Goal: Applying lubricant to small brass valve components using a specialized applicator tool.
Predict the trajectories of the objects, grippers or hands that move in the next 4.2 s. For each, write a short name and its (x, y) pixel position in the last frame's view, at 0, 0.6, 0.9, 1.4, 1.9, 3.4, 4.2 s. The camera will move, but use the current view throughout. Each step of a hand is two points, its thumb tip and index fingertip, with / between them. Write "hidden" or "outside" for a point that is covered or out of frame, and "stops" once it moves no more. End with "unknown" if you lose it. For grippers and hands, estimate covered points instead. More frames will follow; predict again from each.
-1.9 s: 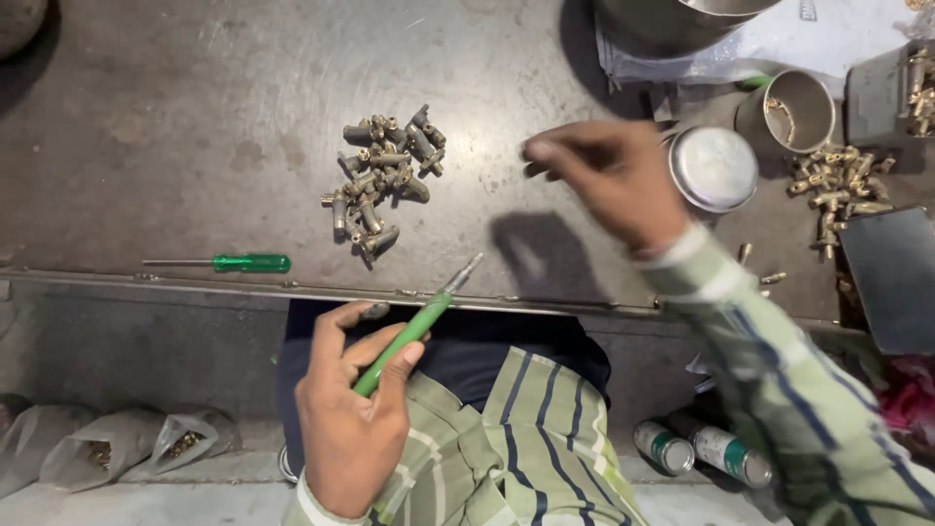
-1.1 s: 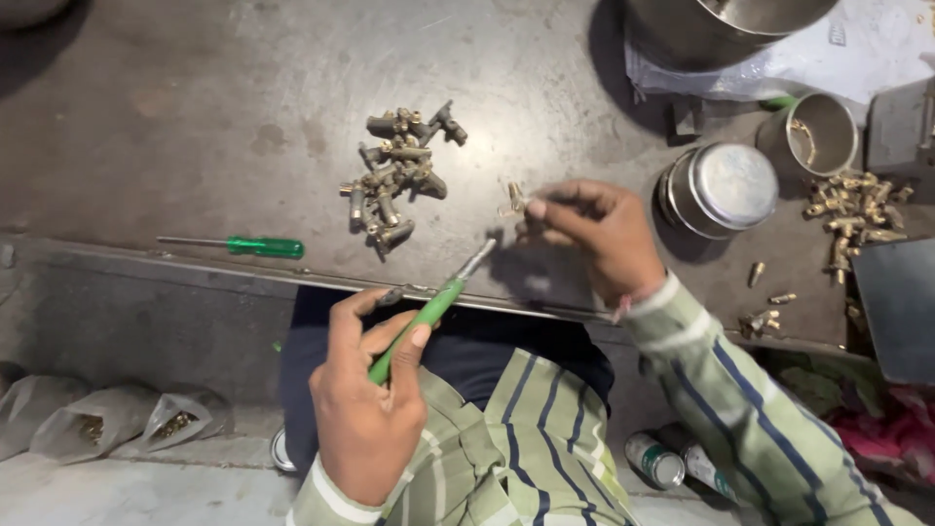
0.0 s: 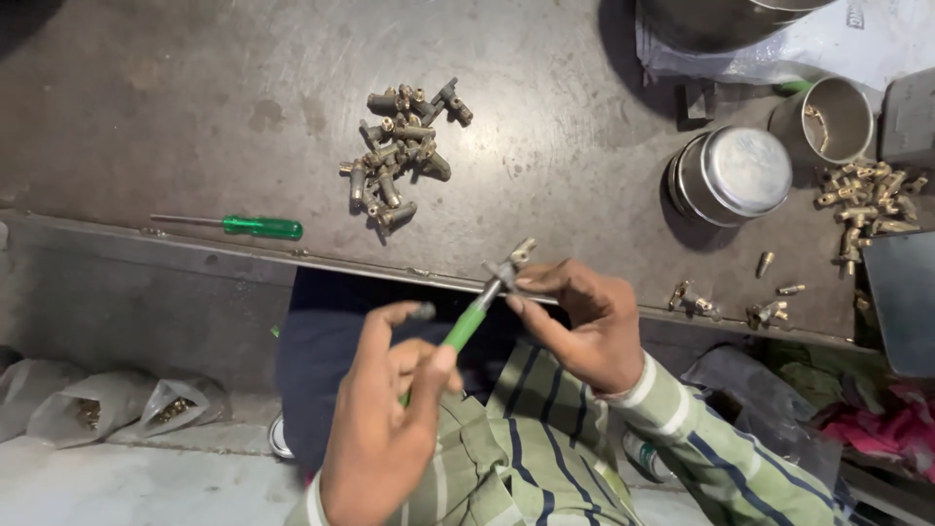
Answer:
green-handled applicator tool: (462, 332) (462, 333) (457, 352) (486, 325) (578, 344) (470, 307) (474, 317)
small brass valve: (511, 264) (515, 270) (520, 285) (584, 227) hidden (593, 235) (565, 265)
left hand: (444, 352)/(425, 313) (441, 357)/(420, 308) (436, 370)/(405, 320) (463, 345)/(447, 298) (523, 361)/(477, 263) (444, 328)/(422, 290) (434, 336)/(427, 287)
right hand: (521, 307)/(526, 292) (515, 273)/(504, 239) (544, 286)/(524, 242) (593, 219)/(572, 190) (571, 287)/(551, 250) (618, 219)/(586, 200) (585, 261)/(567, 224)

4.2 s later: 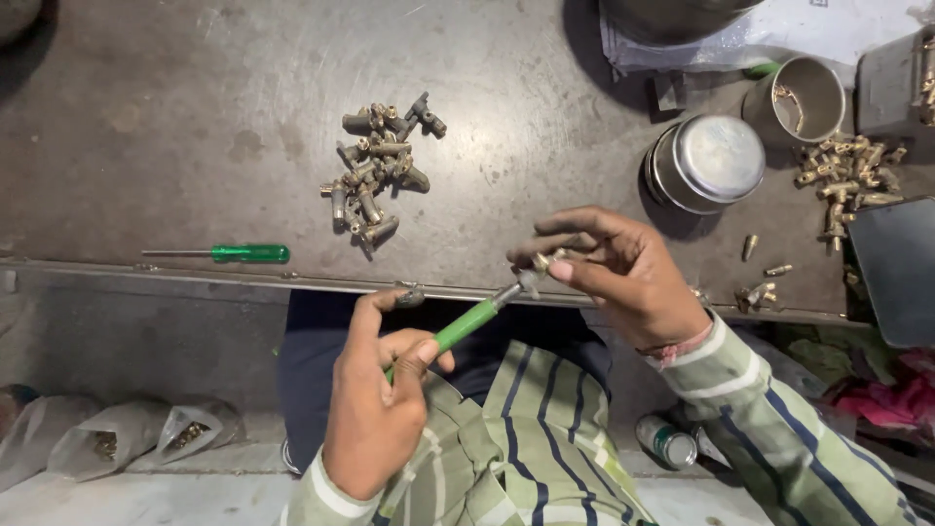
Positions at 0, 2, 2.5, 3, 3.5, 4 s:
green-handled applicator tool: (460, 327) (439, 322) (447, 341) (452, 332) (423, 331) (431, 316)
small brass valve: (538, 272) (523, 245) (531, 266) (540, 258) (512, 256) (506, 248)
left hand: (422, 349)/(411, 301) (420, 345)/(384, 298) (425, 356)/(390, 304) (433, 347)/(396, 298) (407, 350)/(377, 331) (405, 345)/(386, 312)

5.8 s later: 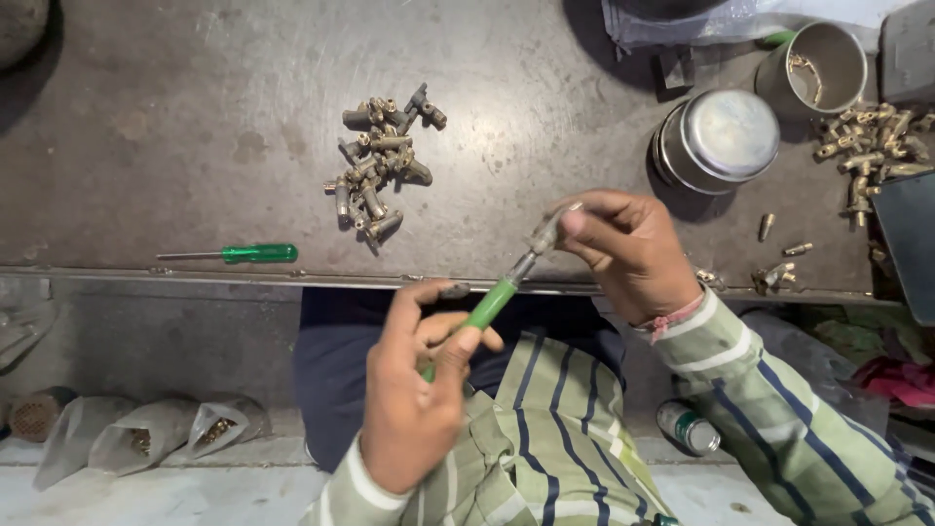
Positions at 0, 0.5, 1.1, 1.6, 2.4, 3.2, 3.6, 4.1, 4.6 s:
green-handled applicator tool: (484, 313) (470, 306) (600, 126) (360, 295) (496, 259) (388, 344) (472, 316) (588, 330) (635, 378)
small brass valve: (425, 107) (425, 107) (425, 107) (425, 107) (546, 217) (429, 280) (560, 214) (589, 261) (624, 316)
left hand: (468, 330)/(455, 288) (438, 338)/(458, 305) (551, 192)/(559, 108) (356, 318)/(320, 276) (465, 303)/(474, 255) (385, 363)/(368, 335) (459, 340)/(428, 289) (501, 353)/(469, 262) (449, 319)/(506, 247)
right hand: (583, 212)/(569, 206) (572, 231)/(558, 221) (624, 194)/(592, 198) (468, 116)/(471, 98) (569, 210)/(555, 190) (509, 223)/(493, 215) (564, 199)/(544, 178) (563, 283)/(540, 257) (567, 319)/(541, 284)

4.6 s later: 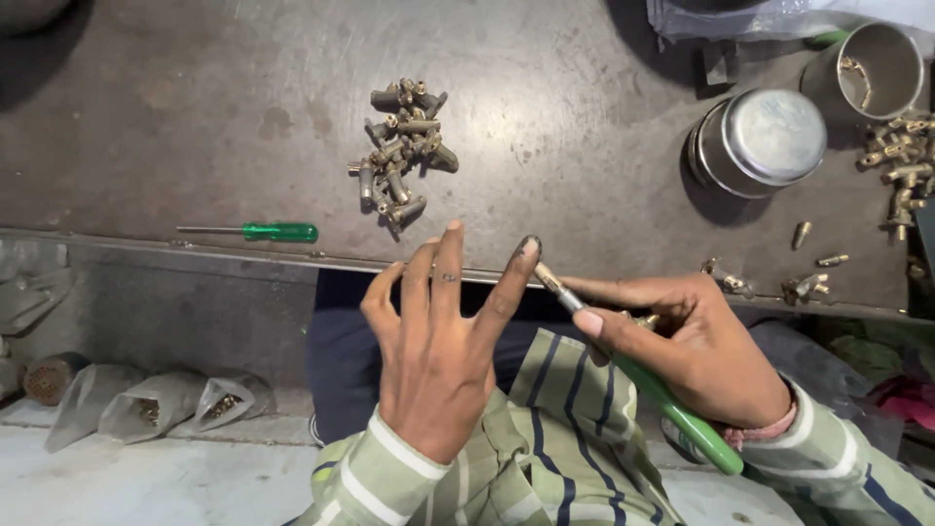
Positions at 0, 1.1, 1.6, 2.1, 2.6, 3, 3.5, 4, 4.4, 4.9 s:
green-handled applicator tool: (654, 387) (499, 306) (508, 298) (500, 319) (520, 310) (512, 315) (509, 313) (502, 322) (476, 304) (426, 306)
small brass valve: (643, 321) (624, 215) (581, 246) (581, 244) (590, 236) (610, 213) (590, 241) (579, 257) hidden hidden
left hand: (465, 314)/(530, 244) (473, 323)/(458, 284) (476, 323)/(472, 283) (475, 336)/(468, 290) (503, 319)/(498, 286) (487, 327)/(476, 287) (495, 326)/(482, 283) (479, 336)/(461, 286) (466, 320)/(441, 274) (421, 338)/(390, 283)
right hand: (587, 322)/(560, 284) (653, 191)/(620, 179) (608, 232)/(587, 204) (601, 241)/(583, 228) (614, 229)/(597, 215) (645, 195)/(615, 186) (622, 212)/(592, 202) (598, 248)/(581, 234) (716, 116)/(721, 111) (515, 163)/(511, 150)

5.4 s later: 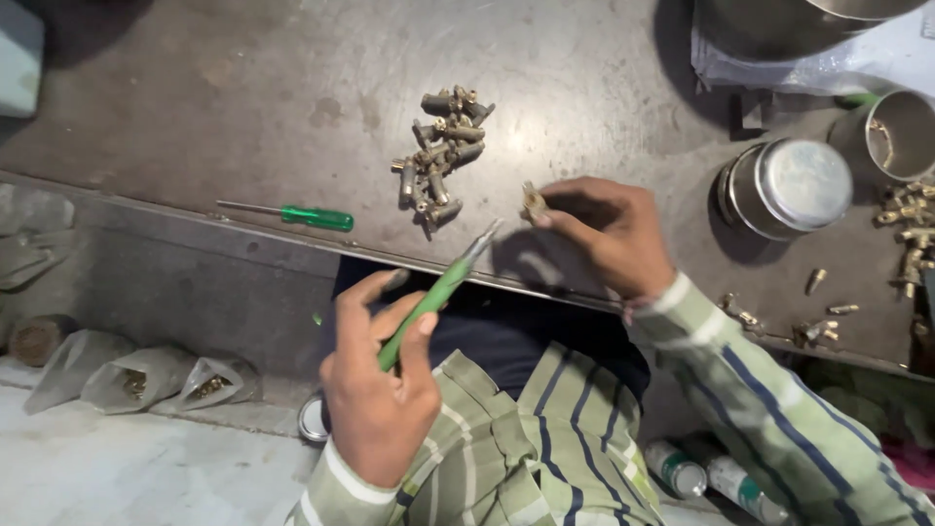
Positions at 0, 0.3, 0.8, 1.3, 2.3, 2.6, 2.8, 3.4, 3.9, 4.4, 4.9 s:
green-handled applicator tool: (435, 298) (533, 287) (440, 348) (518, 310) (672, 388) (677, 378) (622, 329) (556, 291) (527, 304) (541, 326) (547, 295)
small brass valve: (535, 206) (607, 246) (492, 288) (663, 236) hidden hidden hidden (643, 237) (630, 243) (634, 261) (633, 246)
left hand: (423, 316)/(394, 276) (503, 316)/(517, 270) (425, 364)/(410, 328) (503, 324)/(475, 269) (484, 286)/(555, 235) (462, 283)/(550, 225) (573, 331)/(517, 234) (514, 317)/(525, 289) (486, 320)/(491, 277) (506, 335)/(498, 299) (508, 313)/(514, 283)
right hand: (542, 219)/(537, 198) (606, 258)/(597, 233) (587, 242)/(555, 225) (651, 211)/(618, 200) (635, 316)/(595, 283) (639, 300)/(593, 272) (621, 258)/(591, 241) (672, 216)/(642, 202) (641, 250)/(621, 220) (642, 262)/(622, 237) (637, 239)/(620, 231)

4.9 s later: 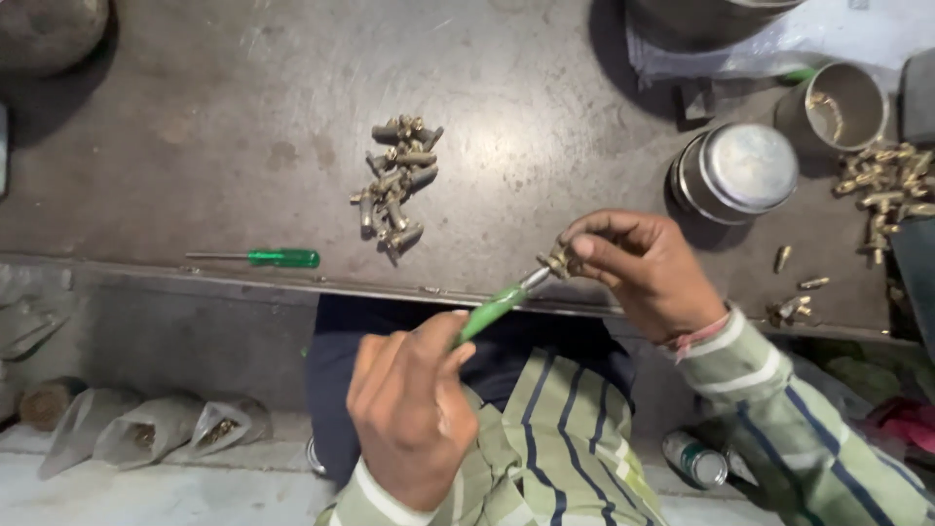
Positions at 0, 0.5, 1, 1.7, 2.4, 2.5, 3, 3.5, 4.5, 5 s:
green-handled applicator tool: (486, 316) (496, 328) (501, 332) (474, 317) (482, 295) (452, 296) (425, 261) (413, 249) stops
small brass valve: (562, 259) (560, 255) (640, 196) (547, 280) hidden hidden hidden hidden hidden hidden
round steel grease tin: (742, 171) (742, 171) (742, 171) (742, 171) (742, 171) (742, 171) (748, 177) (737, 174) (831, 171) (682, 238)
left hand: (453, 337)/(449, 308) (472, 350)/(460, 313) (473, 349)/(469, 309) (465, 322)/(460, 261) (458, 299)/(432, 245) (440, 316)/(401, 258) (419, 278)/(376, 218) (500, 244)/(477, 175) (536, 323)/(509, 247) (556, 318)/(576, 230)
right hand: (586, 245)/(570, 238) (585, 245)/(567, 234) (674, 190)/(647, 186) (632, 221)/(593, 221) (594, 242)/(574, 236) (565, 254)/(548, 246) (714, 180)/(752, 153) (708, 193)/(773, 133) (840, 174)/(850, 114) (785, 196)/(701, 167)

